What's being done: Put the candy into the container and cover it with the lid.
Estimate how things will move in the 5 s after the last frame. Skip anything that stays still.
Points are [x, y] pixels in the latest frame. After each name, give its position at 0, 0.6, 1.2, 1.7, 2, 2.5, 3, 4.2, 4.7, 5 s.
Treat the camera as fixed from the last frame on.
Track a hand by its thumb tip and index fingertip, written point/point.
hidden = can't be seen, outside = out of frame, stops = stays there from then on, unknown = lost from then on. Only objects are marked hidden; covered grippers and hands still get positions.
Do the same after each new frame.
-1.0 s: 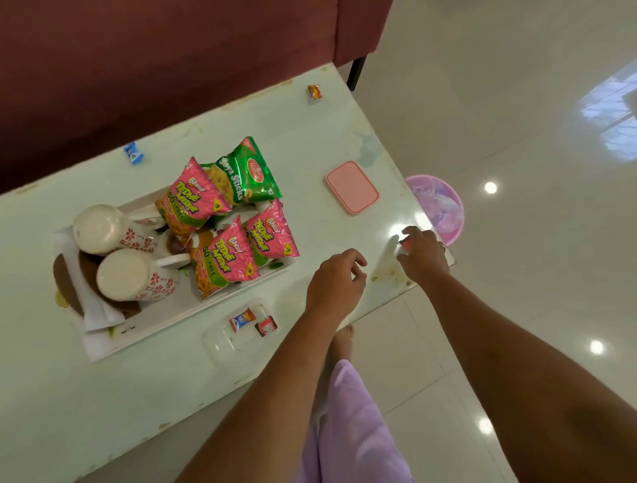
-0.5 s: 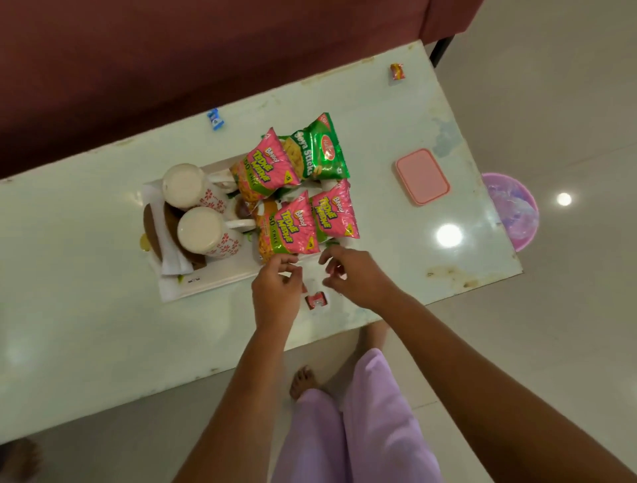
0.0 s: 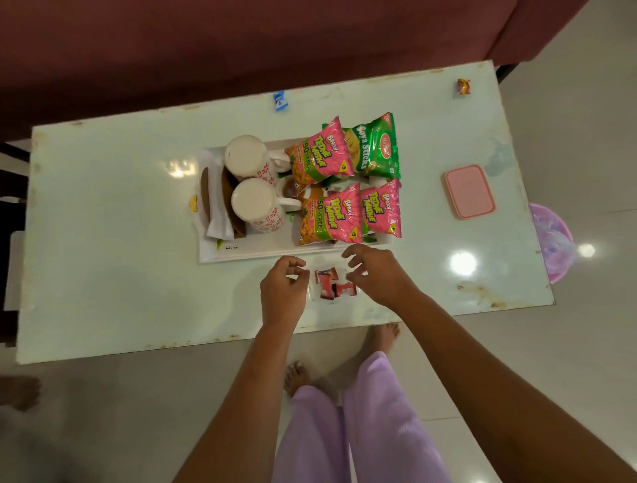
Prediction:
clear plastic container: [331, 283] [331, 283] [331, 283] [331, 283] [331, 283] [331, 283] [331, 283] [458, 191] [434, 176] [437, 184]
pink lid: [469, 191] [469, 191] [469, 191] [469, 191] [469, 191] [469, 191] [469, 191] [469, 191] [476, 176] [467, 162]
blue wrapped candy: [280, 101] [280, 101] [280, 101] [282, 95] [301, 86] [306, 229] [320, 284] [432, 181] [423, 153] [433, 162]
orange wrapped candy: [464, 87] [464, 87] [415, 83] [375, 80] [377, 73] [354, 187] [346, 283] [456, 177] [438, 160] [447, 169]
red wrapped candy: [326, 283] [326, 283] [326, 283] [326, 283] [326, 283] [326, 283] [326, 283] [439, 191] [425, 172] [432, 182]
left hand: [304, 270]/[304, 264] [416, 122]/[421, 115] [359, 89]/[364, 80] [294, 112]/[284, 94] [305, 88]/[303, 84] [313, 236]/[308, 234] [320, 287]/[319, 274] [424, 195]/[424, 177] [413, 158]/[419, 143] [419, 165]/[423, 154]
right hand: [347, 275]/[343, 257] [468, 116]/[461, 111] [456, 89]/[455, 85] [379, 90]/[376, 90] [378, 83]/[379, 80] [355, 199]/[357, 196] [350, 291]/[348, 290] [473, 207]/[482, 189] [473, 187]/[486, 176] [474, 187]/[471, 165]

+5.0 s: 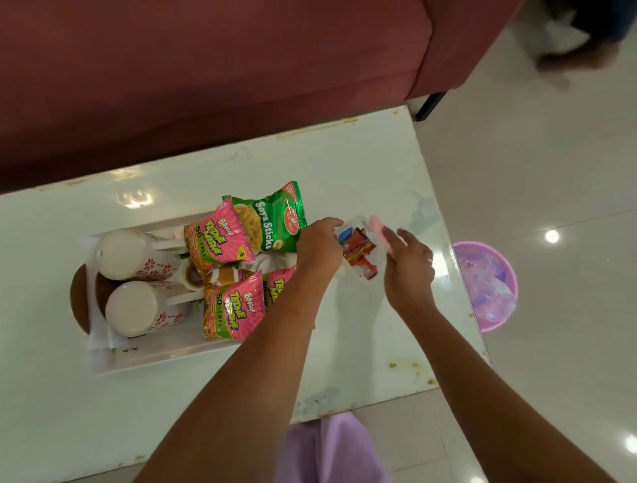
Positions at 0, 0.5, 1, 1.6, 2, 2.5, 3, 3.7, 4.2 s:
clear plastic container: [359, 250] [355, 250] [354, 247] [357, 250] [358, 245] [349, 256] [345, 260] [343, 263] [341, 264]
pink lid: [380, 235] [355, 242] [353, 240] [354, 246] [355, 239] [342, 253] [337, 258] [334, 262] [333, 265]
left hand: [331, 239]/[337, 222] [338, 242]/[337, 228] [334, 242]/[333, 230] [347, 267]/[338, 257] [348, 258]/[341, 248] [339, 286]/[337, 278] [338, 286]/[340, 288] [330, 290]/[341, 299] [326, 289]/[338, 299]
right hand: [393, 258]/[389, 232] [343, 264]/[364, 231] [339, 264]/[363, 230] [361, 254]/[382, 225] [360, 250]/[381, 225] [367, 256]/[368, 246] [363, 262]/[366, 263] [359, 268]/[363, 269] [356, 272]/[362, 271]

